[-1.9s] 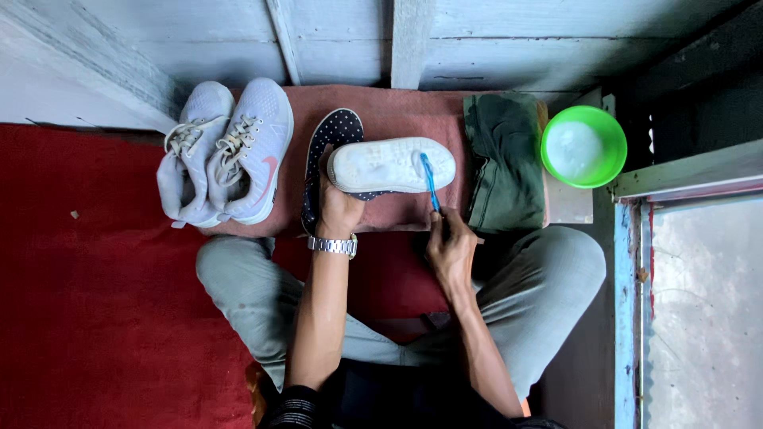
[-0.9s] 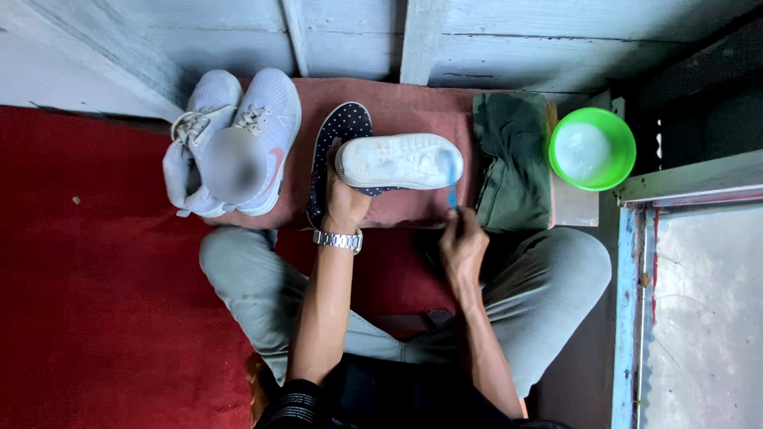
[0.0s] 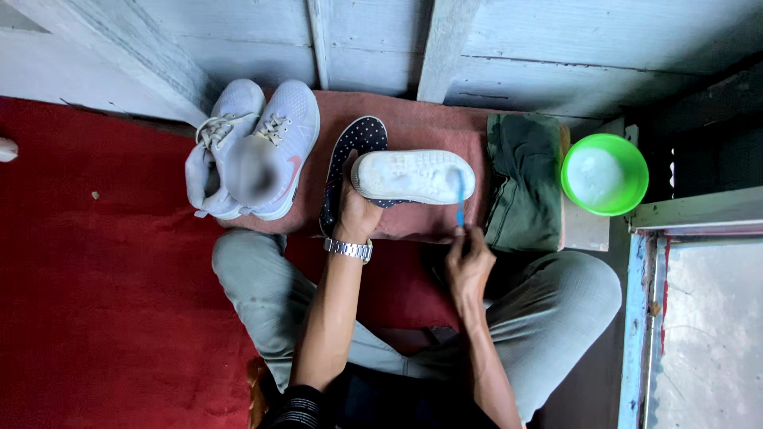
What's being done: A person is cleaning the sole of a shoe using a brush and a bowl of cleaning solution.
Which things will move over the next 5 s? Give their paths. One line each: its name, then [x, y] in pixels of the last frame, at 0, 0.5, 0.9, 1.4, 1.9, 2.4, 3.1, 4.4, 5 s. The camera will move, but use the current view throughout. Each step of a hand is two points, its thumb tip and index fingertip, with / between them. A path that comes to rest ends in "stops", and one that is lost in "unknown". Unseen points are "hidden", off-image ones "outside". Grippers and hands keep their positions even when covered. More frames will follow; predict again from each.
blue toothbrush: [460, 207] [459, 205] [447, 206] [461, 204] [450, 206] [454, 208] [449, 206] [453, 199] [440, 193]
left hand: [355, 154]/[375, 150] [355, 152]/[374, 148] [355, 149]/[374, 147] [355, 152]/[375, 149] [354, 152]/[372, 149] [348, 157]/[365, 155] [351, 156]/[366, 152] [351, 159]/[363, 156] [348, 157]/[361, 156]
right hand: [461, 232]/[460, 229] [460, 227]/[459, 225] [452, 230]/[451, 226] [459, 227]/[456, 225] [454, 226]/[453, 224] [455, 231]/[452, 227] [453, 231]/[451, 230] [457, 220]/[456, 219] [440, 217]/[438, 212]

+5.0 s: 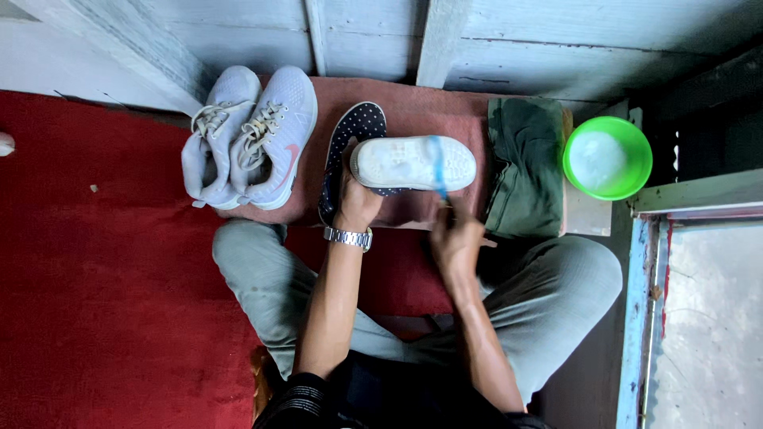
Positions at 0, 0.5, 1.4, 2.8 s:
blue toothbrush: [440, 179] [409, 184] [394, 182] [426, 192]
right hand: [441, 204]/[438, 198] [419, 212]/[415, 207] [409, 210]/[406, 204] [435, 217]/[430, 213]

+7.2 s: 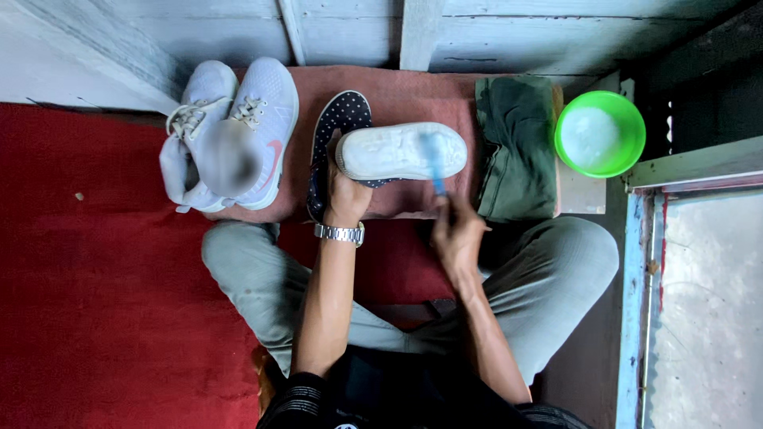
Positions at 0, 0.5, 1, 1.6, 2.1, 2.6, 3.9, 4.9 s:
blue toothbrush: [436, 175] [453, 169] [419, 172] [442, 167] [429, 168] [461, 168] [469, 180] [429, 184]
right hand: [441, 199]/[438, 195] [448, 195]/[443, 191] [431, 200]/[426, 196] [443, 192]/[441, 188] [433, 192]/[430, 187] [460, 193]/[456, 192] [462, 206]/[457, 207] [437, 213]/[434, 207]

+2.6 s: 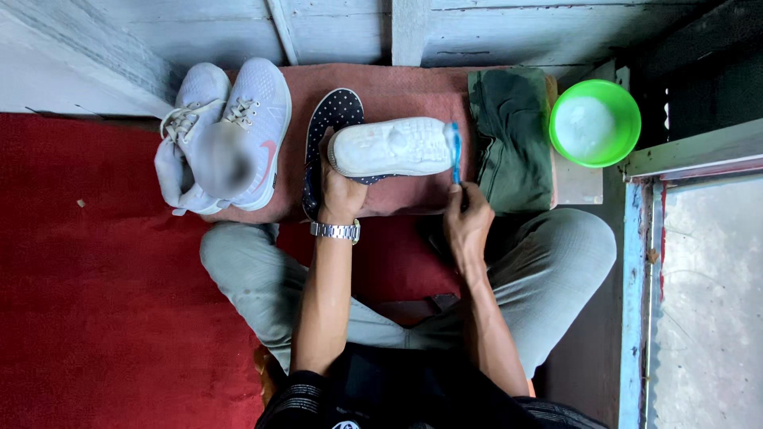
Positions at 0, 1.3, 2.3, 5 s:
blue toothbrush: [455, 163] [464, 175] [424, 179] [435, 174]
right hand: [455, 188]/[451, 187] [457, 201]/[453, 202] [433, 209]/[430, 203] [438, 196]/[436, 193]

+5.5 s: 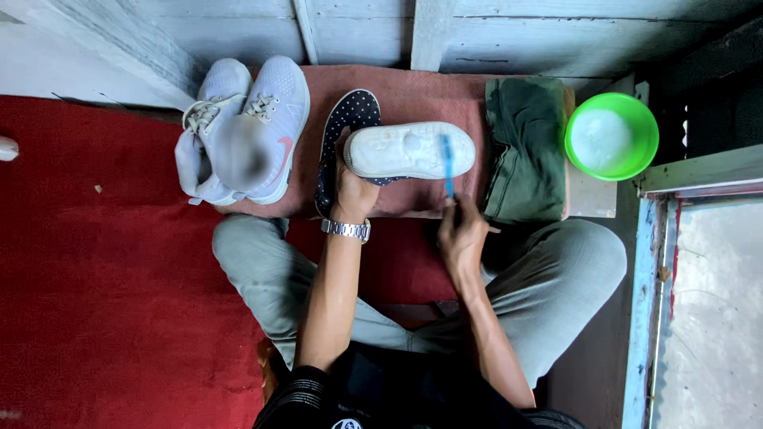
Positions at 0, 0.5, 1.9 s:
blue toothbrush: [448, 175] [461, 174] [467, 181]
right hand: [448, 200]/[445, 197] [459, 199]/[455, 198] [463, 204]/[460, 202]

